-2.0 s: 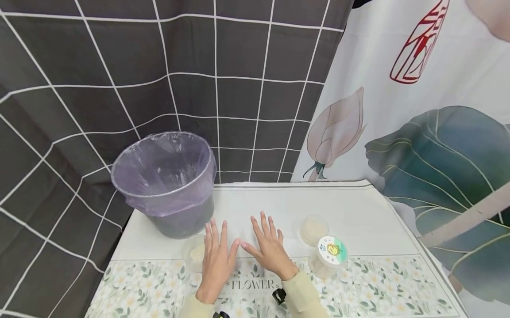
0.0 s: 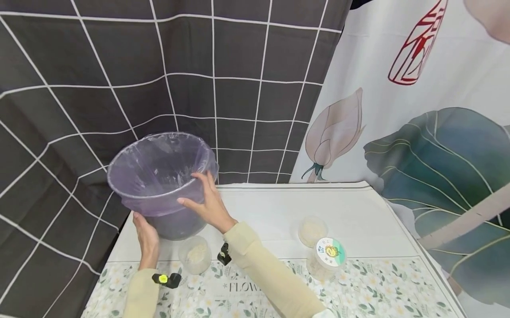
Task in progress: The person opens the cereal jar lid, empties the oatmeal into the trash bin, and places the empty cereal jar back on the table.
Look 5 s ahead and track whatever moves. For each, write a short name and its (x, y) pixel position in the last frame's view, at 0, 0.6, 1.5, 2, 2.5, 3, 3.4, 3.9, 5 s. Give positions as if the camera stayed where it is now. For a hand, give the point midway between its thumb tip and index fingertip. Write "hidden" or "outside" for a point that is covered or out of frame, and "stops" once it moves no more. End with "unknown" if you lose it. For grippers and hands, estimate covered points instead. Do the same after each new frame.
gray trash bin with purple liner: (166, 185) (169, 186) (194, 184) (211, 186) (228, 188) (245, 192) (252, 195) (257, 195) (260, 192)
left hand: (134, 213) (139, 213) (167, 208) (186, 210) (202, 212) (217, 218) (225, 226) (230, 229) (235, 229)
right hand: (188, 187) (190, 189) (216, 190) (236, 193) (255, 198) (278, 203) (291, 204) (298, 202) (304, 202)

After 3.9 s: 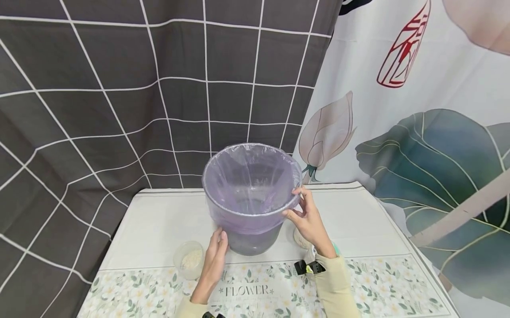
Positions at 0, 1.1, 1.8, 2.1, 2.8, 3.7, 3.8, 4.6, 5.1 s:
clear plastic oatmeal jar: (318, 267) (318, 267) (318, 267) (318, 267) (318, 267) (318, 267) (318, 267) (312, 267) (305, 263)
jar lid with white and green label: (334, 251) (334, 251) (334, 251) (334, 251) (334, 251) (334, 251) (334, 251) (322, 253) (317, 251)
right hand: (292, 204) (299, 204) (293, 224) (293, 222) (294, 229) (320, 246) (321, 247) (320, 251) (316, 250)

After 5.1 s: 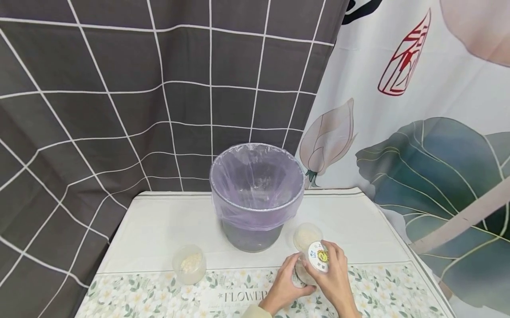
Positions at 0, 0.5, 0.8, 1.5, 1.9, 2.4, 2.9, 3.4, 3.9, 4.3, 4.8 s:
clear plastic oatmeal jar: (308, 269) (300, 267) (292, 265) (280, 263) (271, 259) (267, 257) (265, 259) (261, 264) (262, 264) stops
jar lid with white and green label: (320, 256) (312, 254) (304, 256) (293, 255) (285, 249) (282, 246) (279, 250) (274, 257) (275, 254) (278, 252) (279, 251)
left hand: (312, 271) (305, 267) (298, 265) (286, 263) (275, 259) (272, 257) (272, 261) (270, 266) (270, 265) stops
right hand: (316, 255) (308, 252) (300, 253) (289, 250) (281, 242) (277, 241) (272, 244) (266, 251) (268, 247) (273, 243) (276, 244)

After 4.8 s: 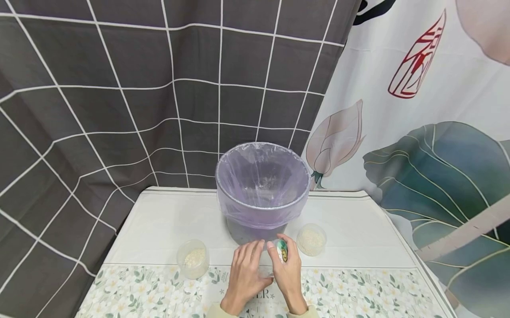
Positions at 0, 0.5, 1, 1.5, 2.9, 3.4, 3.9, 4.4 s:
clear plastic oatmeal jar: (265, 260) (266, 260) (263, 262) (262, 262) (261, 263) (260, 262) (258, 264) (256, 267)
jar lid with white and green label: (281, 251) (281, 251) (277, 255) (276, 256) (277, 257) (277, 258) (275, 262) (274, 264)
left hand: (271, 261) (270, 260) (270, 263) (268, 263) (265, 262) (266, 265) (263, 267) (262, 267)
right hand: (279, 244) (277, 245) (269, 247) (270, 250) (275, 251) (273, 256) (269, 261) (267, 267)

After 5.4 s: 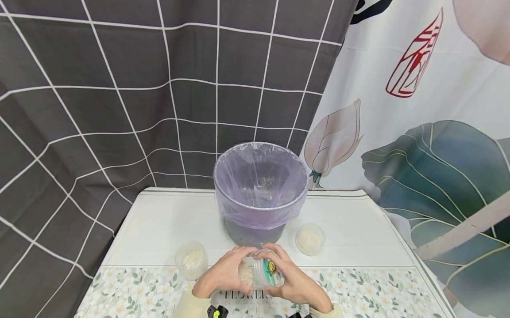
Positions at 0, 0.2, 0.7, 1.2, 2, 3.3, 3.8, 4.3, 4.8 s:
clear plastic oatmeal jar: (253, 271) (253, 271) (254, 267) (255, 266) (255, 267) (252, 264) (250, 261) (248, 259) (242, 255)
jar lid with white and green label: (272, 271) (271, 271) (272, 264) (272, 260) (273, 264) (277, 266) (283, 266) (292, 267) (300, 269)
left hand: (258, 271) (258, 271) (260, 269) (259, 267) (258, 269) (253, 266) (251, 263) (249, 262) (243, 257)
right hand: (264, 278) (264, 277) (267, 261) (269, 255) (265, 263) (270, 267) (279, 265) (289, 265) (298, 270)

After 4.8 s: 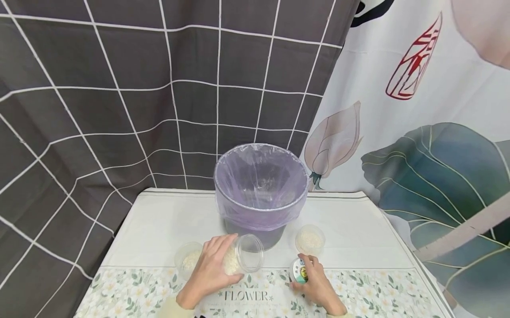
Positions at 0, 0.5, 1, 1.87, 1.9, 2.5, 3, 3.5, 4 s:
clear plastic oatmeal jar: (242, 256) (234, 250) (227, 245) (223, 236) (223, 236) (221, 232) (219, 226) (215, 220) (216, 217)
jar lid with white and green label: (300, 270) (304, 274) (307, 275) (308, 274) stops
left hand: (243, 258) (234, 252) (228, 248) (224, 237) (223, 237) (222, 232) (219, 226) (215, 221) (217, 216)
right hand: (298, 271) (300, 274) (303, 275) (304, 273) (304, 273) (310, 263) (313, 245) (316, 230) (316, 221)

